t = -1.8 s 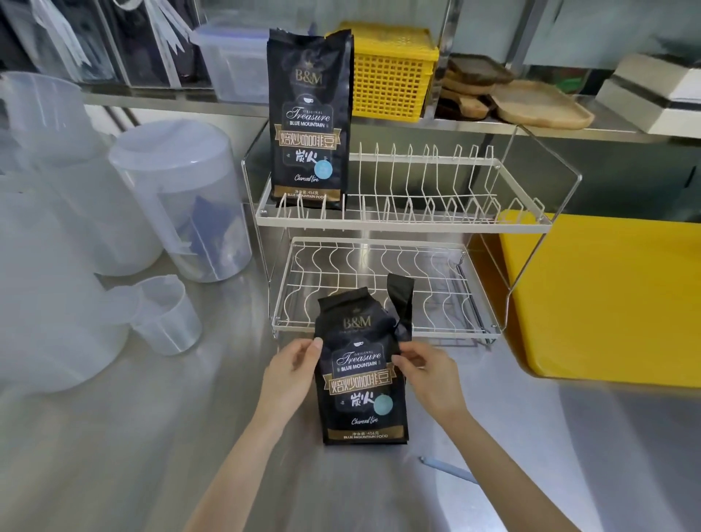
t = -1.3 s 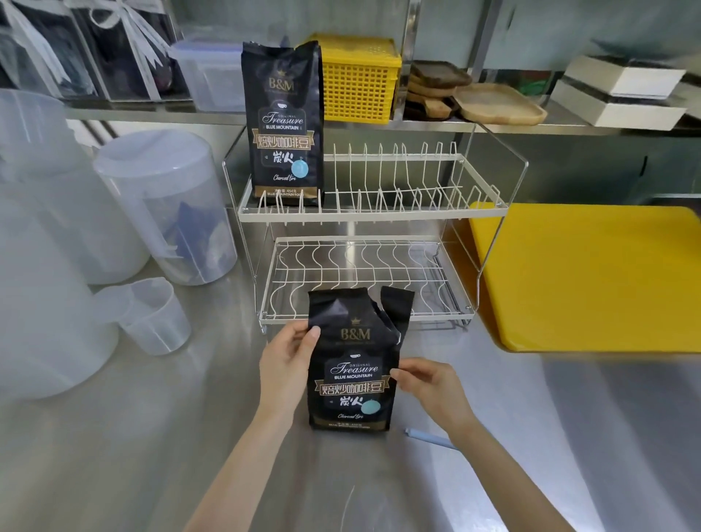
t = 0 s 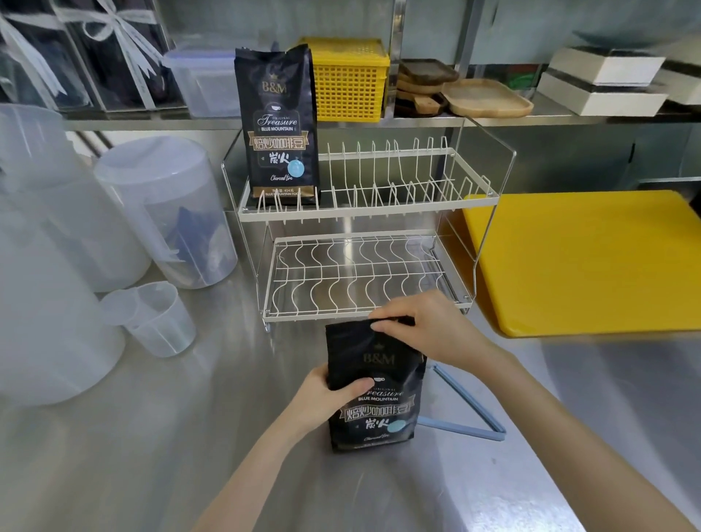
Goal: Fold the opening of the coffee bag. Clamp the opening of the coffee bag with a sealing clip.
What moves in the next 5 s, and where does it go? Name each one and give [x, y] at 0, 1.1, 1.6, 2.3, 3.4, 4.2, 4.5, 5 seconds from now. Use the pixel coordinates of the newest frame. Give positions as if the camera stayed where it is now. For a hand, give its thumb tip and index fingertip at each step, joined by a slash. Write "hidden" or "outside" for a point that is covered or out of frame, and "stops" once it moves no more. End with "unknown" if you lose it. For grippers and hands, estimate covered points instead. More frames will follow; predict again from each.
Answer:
black coffee bag: [375, 389] [373, 388] [369, 382] [370, 392] [370, 405] stops
light blue sealing clip: [469, 412] [469, 412] [469, 412] [469, 412] [458, 408] [458, 390] [444, 360] [399, 365]
left hand: [374, 378]/[368, 366] [339, 365]/[347, 373] [337, 357]/[342, 364] [344, 369]/[347, 350] [343, 372]/[346, 366] [342, 372]/[343, 365] [342, 377]/[343, 368] [339, 385]/[341, 370]
right hand: [374, 320]/[363, 311] [397, 364]/[402, 357] [406, 353]/[409, 357] [406, 364]/[403, 345] [460, 405]/[453, 386] [474, 413]/[471, 404] [460, 389]/[457, 381] [421, 380]/[415, 355]

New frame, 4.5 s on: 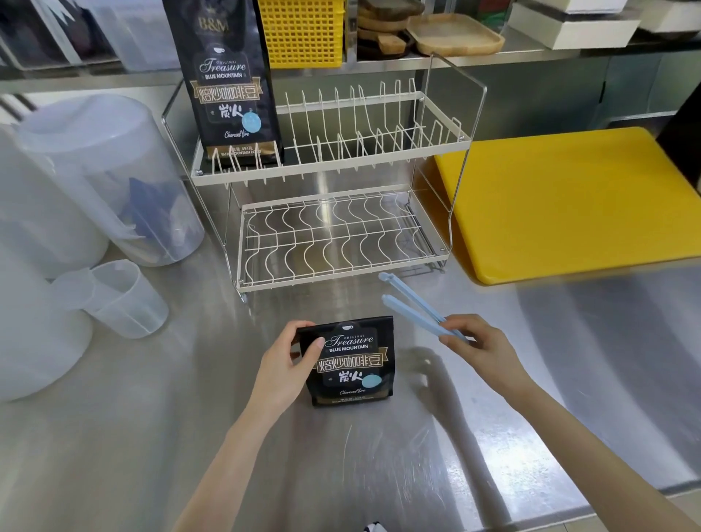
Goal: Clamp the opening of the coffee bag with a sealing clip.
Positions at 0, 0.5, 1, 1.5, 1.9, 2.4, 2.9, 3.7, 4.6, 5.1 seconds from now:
light blue sealing clip: [422, 310] [377, 319] [344, 323] [337, 323] [337, 326] [331, 330] [321, 334] [335, 331] [343, 324] [343, 323]
left hand: [322, 338]/[321, 329] [320, 346]/[320, 331] [318, 344]/[319, 330] [321, 342]/[319, 329] [312, 339]/[304, 314] [309, 340]/[303, 336] [298, 340]/[299, 343] [300, 339]/[299, 338] [315, 355]/[306, 344] [320, 358]/[324, 359]
right hand: [439, 337]/[436, 330] [401, 333]/[393, 309] [370, 327]/[362, 307] [362, 326]/[354, 307] [363, 329]/[356, 310] [331, 332]/[328, 303] [321, 334]/[316, 319] [342, 332]/[339, 300] [387, 345]/[382, 339] [386, 344]/[380, 342]

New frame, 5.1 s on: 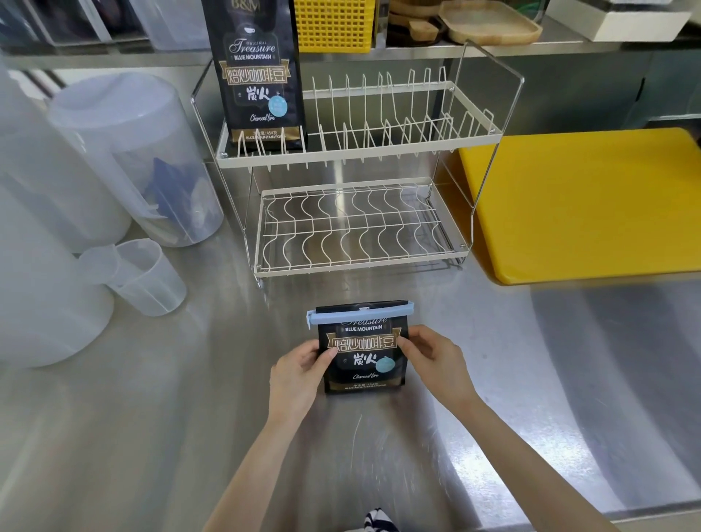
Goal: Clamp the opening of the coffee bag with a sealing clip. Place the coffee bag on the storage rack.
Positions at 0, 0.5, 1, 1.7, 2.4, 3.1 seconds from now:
black coffee bag: [364, 349] [365, 333] [375, 242] [372, 81] [350, 69] [343, 84]
light blue sealing clip: [360, 314] [359, 296] [370, 197] [366, 9] [345, 21] [338, 36]
left hand: [335, 347]/[339, 348] [332, 327]/[330, 327] [330, 238]/[331, 240] [317, 59]/[313, 66] [315, 48]/[312, 62] [306, 70]/[302, 67]
right hand: [401, 337]/[396, 335] [404, 320]/[397, 311] [420, 227]/[413, 225] [427, 54]/[419, 47] [387, 52]/[384, 51] [371, 67]/[371, 69]

